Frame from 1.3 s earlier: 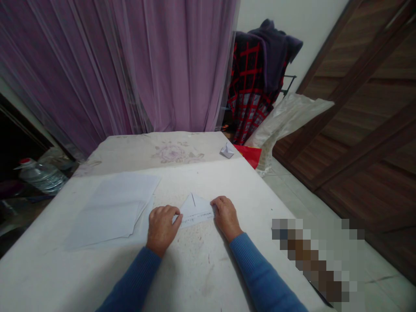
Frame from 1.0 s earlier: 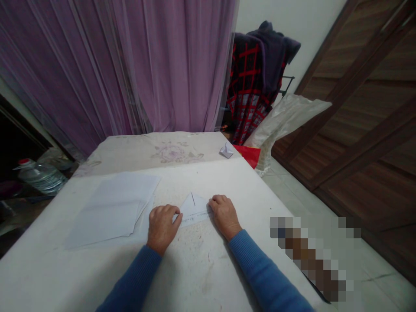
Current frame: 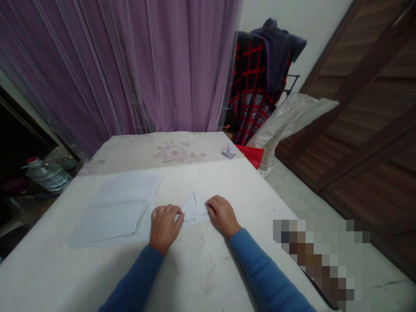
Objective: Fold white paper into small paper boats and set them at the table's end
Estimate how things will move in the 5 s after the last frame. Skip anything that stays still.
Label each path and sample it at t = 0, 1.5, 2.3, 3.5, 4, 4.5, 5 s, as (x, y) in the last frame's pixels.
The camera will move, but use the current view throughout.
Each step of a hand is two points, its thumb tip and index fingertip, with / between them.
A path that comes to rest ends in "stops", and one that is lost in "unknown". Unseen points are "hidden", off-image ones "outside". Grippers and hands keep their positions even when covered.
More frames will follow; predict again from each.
left hand: (181, 214)/(181, 216) (183, 213)/(181, 215) (192, 210)/(180, 210) (183, 214)/(180, 215) (177, 216)/(179, 217) (172, 216)/(178, 217) (184, 214)/(179, 215)
right hand: (209, 207)/(206, 207) (207, 208)/(207, 206) (207, 207)/(207, 206) (208, 207)/(208, 206) (208, 207)/(208, 207) (210, 206)/(207, 206) (198, 212)/(207, 206)

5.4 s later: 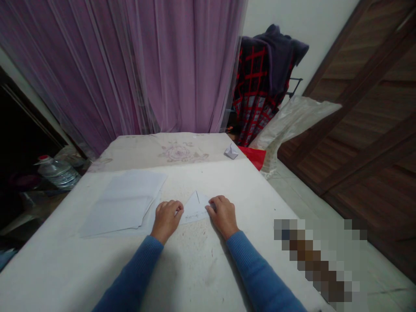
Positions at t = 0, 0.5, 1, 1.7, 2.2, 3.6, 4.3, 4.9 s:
left hand: (181, 210)/(183, 211) (199, 219)/(205, 211) (192, 221)/(193, 213) (175, 217)/(179, 210) (176, 218)/(181, 212) (173, 219)/(175, 203) (179, 219)/(187, 210) (177, 217)/(179, 216)
right hand: (209, 206)/(209, 203) (214, 205)/(209, 203) (217, 205)/(211, 203) (221, 200)/(219, 202) (212, 209)/(217, 202) (179, 211)/(179, 210) (216, 205)/(209, 199) (216, 212)/(213, 212)

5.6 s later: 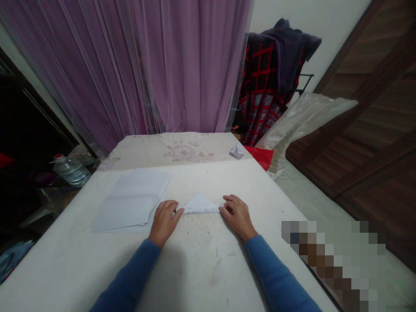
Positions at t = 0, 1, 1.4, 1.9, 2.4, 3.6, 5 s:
left hand: (182, 208)/(180, 211) (189, 214)/(189, 216) (187, 211)/(187, 212) (184, 208)/(184, 208) (184, 210)/(184, 208) (184, 210)/(187, 205) (187, 214)/(202, 210)
right hand: (222, 207)/(223, 211) (222, 210)/(220, 209) (222, 203)/(221, 204) (222, 201)/(224, 205) (222, 201)/(224, 205) (223, 202)/(224, 203) (213, 206)/(219, 205)

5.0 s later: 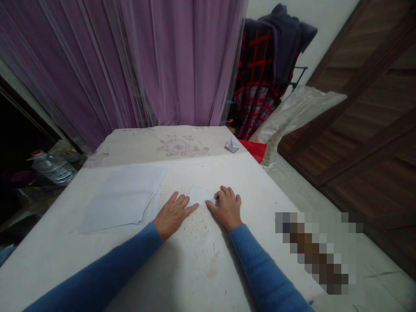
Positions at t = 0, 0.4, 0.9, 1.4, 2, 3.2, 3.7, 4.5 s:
white paper folded into a triangular hat shape: (200, 197) (198, 198) (198, 199) (205, 198) (201, 188) (204, 198) (203, 194) (198, 191)
left hand: (183, 210)/(198, 205) (173, 212)/(189, 206) (165, 216)/(176, 210) (192, 210)/(190, 208) (191, 198)/(190, 201) (201, 197)/(198, 201) (199, 189)/(199, 191) (195, 189)/(193, 186)
right hand: (209, 201)/(215, 200) (218, 198)/(219, 199) (222, 197)/(220, 197) (225, 197)/(221, 194) (227, 196)/(224, 194) (216, 195)/(218, 184) (212, 192)/(212, 183) (212, 193)/(211, 187)

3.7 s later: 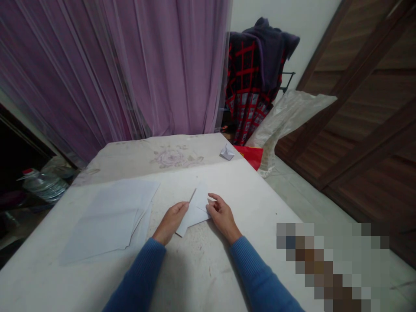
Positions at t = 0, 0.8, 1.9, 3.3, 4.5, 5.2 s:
white paper folded into a triangular hat shape: (196, 210) (191, 207) (192, 211) (191, 212) (191, 217) (195, 219)
left hand: (191, 205)/(193, 206) (188, 205)/(186, 200) (188, 202)/(191, 204) (189, 205)/(193, 207) (197, 210)/(196, 208) (195, 214)/(197, 204)
right hand: (207, 206)/(206, 196) (206, 208)/(205, 200) (206, 210)/(204, 202) (204, 213)/(200, 212) (198, 210)/(193, 211) (200, 207)/(202, 208)

